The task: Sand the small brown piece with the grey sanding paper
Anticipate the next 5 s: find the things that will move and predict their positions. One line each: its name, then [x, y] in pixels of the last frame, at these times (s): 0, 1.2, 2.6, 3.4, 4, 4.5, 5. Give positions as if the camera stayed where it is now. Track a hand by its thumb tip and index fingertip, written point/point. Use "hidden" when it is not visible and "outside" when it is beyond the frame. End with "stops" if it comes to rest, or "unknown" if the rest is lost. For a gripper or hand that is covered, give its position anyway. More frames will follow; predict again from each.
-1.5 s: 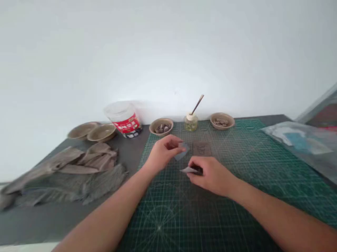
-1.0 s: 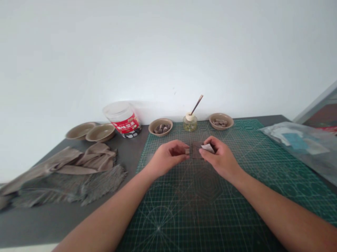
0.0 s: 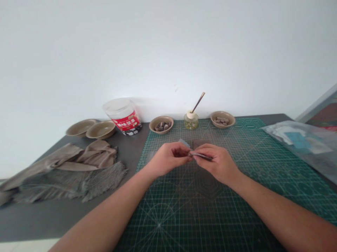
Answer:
small brown piece: [190, 153] [189, 151] [186, 154] [187, 149] [184, 155] [186, 147] [185, 150]
grey sandpaper square: [201, 155] [198, 153] [191, 154] [199, 147] [190, 157] [194, 149] [191, 151]
left hand: [193, 161]/[192, 156] [191, 155]/[189, 153] [188, 156]/[184, 157] [191, 153]/[185, 152] [187, 157]/[186, 155] [191, 150]/[185, 150] [188, 152]/[185, 151]
right hand: [195, 158]/[190, 155] [195, 156]/[187, 148] [197, 158]/[186, 148] [202, 151]/[193, 140] [198, 160]/[184, 149] [201, 154]/[188, 142] [197, 156]/[185, 142]

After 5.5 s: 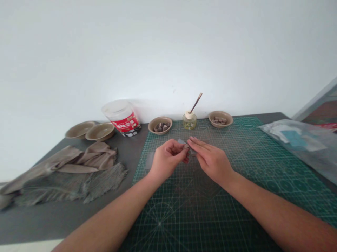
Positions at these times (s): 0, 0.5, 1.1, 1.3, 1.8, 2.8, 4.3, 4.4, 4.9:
small brown piece: [186, 146] [185, 145] [182, 145] [181, 151] hidden hidden [185, 150] stops
grey sandpaper square: [193, 149] [192, 147] [196, 145] [186, 153] [187, 151] stops
right hand: [197, 154]/[184, 143] [198, 152]/[185, 141] [200, 151]/[190, 137] [194, 156]/[182, 147] [195, 154]/[184, 143] stops

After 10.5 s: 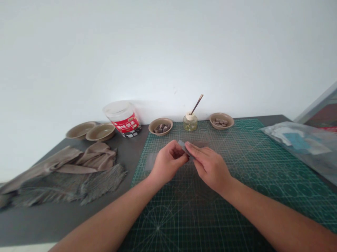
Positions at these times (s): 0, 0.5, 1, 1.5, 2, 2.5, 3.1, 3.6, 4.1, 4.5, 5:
small brown piece: [186, 153] [186, 149] [186, 150] [187, 149] [187, 148] [186, 148] [186, 148] [178, 142] [176, 139] [168, 134] [168, 133]
grey sandpaper square: [189, 152] [197, 148] [192, 152] [192, 153] [198, 148] [198, 150] [195, 149] [208, 142] [223, 132] [203, 149] [203, 148]
left hand: [188, 155]/[182, 156] [189, 152]/[185, 152] [188, 155]/[183, 156] [189, 153]/[184, 155] [189, 151]/[184, 151] [190, 152]/[185, 151] [188, 152]/[184, 152] [182, 144]/[177, 141] [181, 144]/[176, 137] [173, 137]/[167, 132] [173, 138]/[168, 132]
right hand: [196, 157]/[184, 145] [198, 153]/[191, 142] [195, 157]/[184, 147] [196, 156]/[185, 145] [201, 152]/[191, 142] [200, 154]/[190, 144] [199, 153]/[189, 143] [206, 140]/[203, 136] [219, 133]/[219, 128] [207, 149]/[201, 148] [205, 160]/[200, 144]

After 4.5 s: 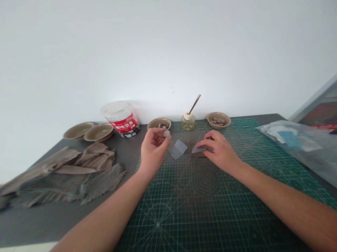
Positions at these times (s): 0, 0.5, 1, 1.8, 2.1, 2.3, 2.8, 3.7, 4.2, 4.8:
small brown piece: [166, 134] [166, 133] [169, 136] [170, 137] [163, 135] [153, 131] [160, 133] [180, 145] [175, 141] [167, 138]
blue-grey sandpaper square: [177, 149] [177, 149] [177, 149] [177, 149] [177, 149] [177, 150] [175, 150] [191, 145] [188, 145] [177, 155]
left hand: [172, 137]/[166, 132] [171, 138]/[166, 133] [173, 139]/[168, 133] [174, 141]/[170, 135] [167, 138]/[163, 132] [159, 133]/[152, 128] [163, 136]/[160, 130] [180, 151]/[185, 145] [178, 146]/[179, 138] [169, 140]/[171, 135]
right hand: [204, 148]/[198, 147] [203, 159]/[198, 144] [198, 159]/[203, 134] [197, 153]/[197, 142] [191, 157]/[190, 145] [177, 156]/[179, 142] [175, 153]/[172, 149] [190, 145]/[188, 145] [187, 146]/[185, 145] [171, 160]/[176, 150]

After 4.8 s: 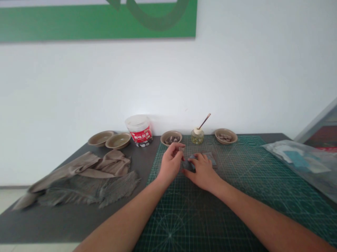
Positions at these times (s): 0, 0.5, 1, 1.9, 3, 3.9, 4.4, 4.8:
small brown piece: [181, 149] [180, 146] [186, 151] [190, 156] [190, 156] [192, 154] [191, 162] [192, 159]
blue-grey sandpaper square: [189, 166] [192, 158] [201, 151] [198, 157] [193, 155] [203, 152] [192, 158] [196, 158]
left hand: [183, 151]/[185, 147] [184, 148]/[182, 145] [189, 153]/[187, 150] [193, 159]/[190, 160] [192, 158]/[189, 158] [195, 158]/[192, 152] [191, 162]/[190, 160] [193, 159]/[191, 158]
right hand: [183, 170]/[187, 161] [192, 164]/[188, 157] [196, 153]/[197, 152] [196, 158]/[191, 155] [197, 162]/[188, 149] [203, 156]/[196, 146] [198, 164]/[188, 152] [199, 161]/[191, 150]

